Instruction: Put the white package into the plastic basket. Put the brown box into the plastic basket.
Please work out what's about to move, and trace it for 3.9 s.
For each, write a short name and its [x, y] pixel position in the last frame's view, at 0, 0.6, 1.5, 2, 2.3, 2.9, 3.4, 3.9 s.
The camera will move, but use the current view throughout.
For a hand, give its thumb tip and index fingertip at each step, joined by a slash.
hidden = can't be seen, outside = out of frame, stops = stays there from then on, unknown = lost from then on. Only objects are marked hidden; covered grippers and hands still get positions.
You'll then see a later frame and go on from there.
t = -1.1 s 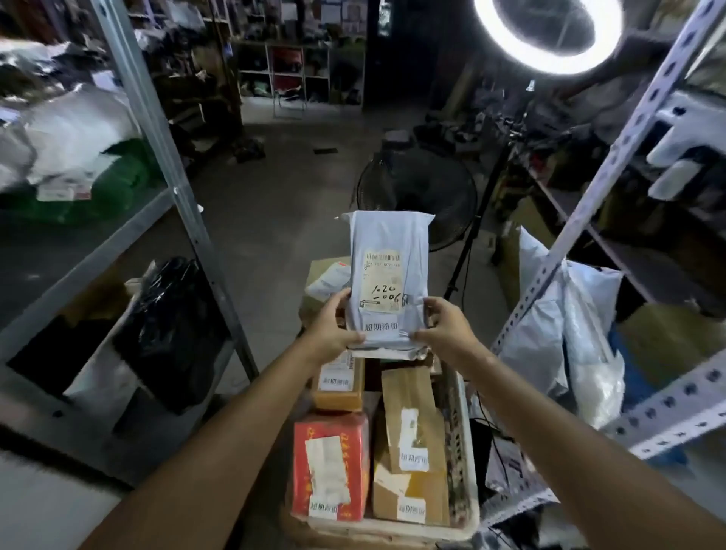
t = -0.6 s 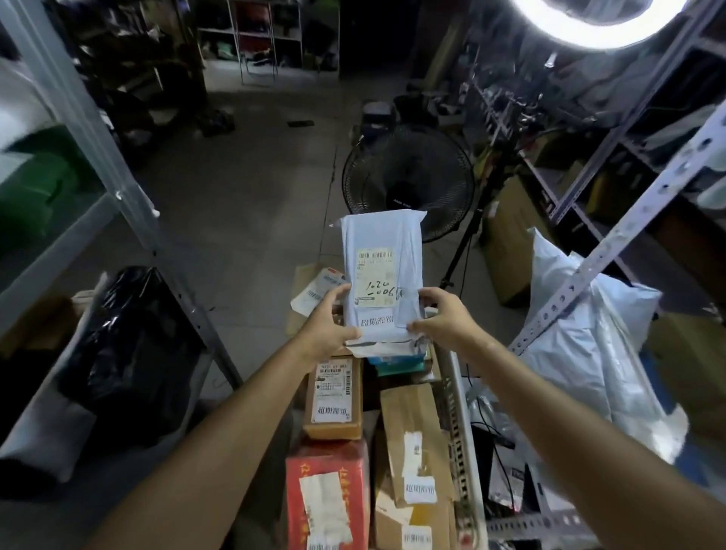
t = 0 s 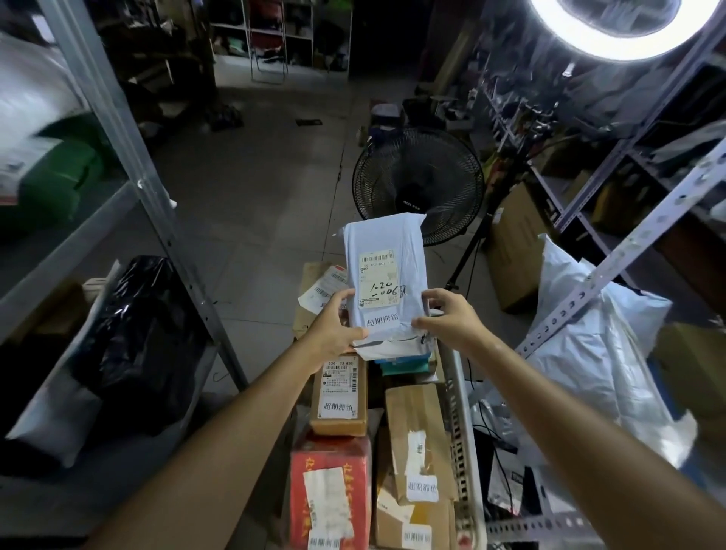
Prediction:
left hand: [368, 335]/[357, 292] [329, 321]/[332, 298] outside unknown
right hand: [413, 322]/[418, 295] [410, 312]/[409, 285] outside unknown

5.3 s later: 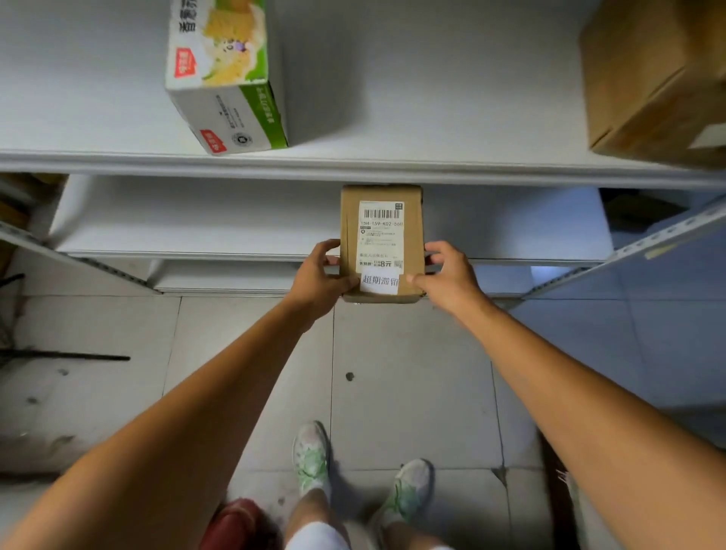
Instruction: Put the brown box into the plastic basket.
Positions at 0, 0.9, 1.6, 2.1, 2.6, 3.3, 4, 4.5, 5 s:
small brown cardboard box with white barcode label: [381, 243] [489, 273] outside hidden hidden hidden hidden hidden hidden
left hand: [356, 280]/[341, 243] [437, 344]/[409, 265] outside outside unknown
right hand: [407, 276]/[422, 247] [542, 323]/[549, 272] outside unknown

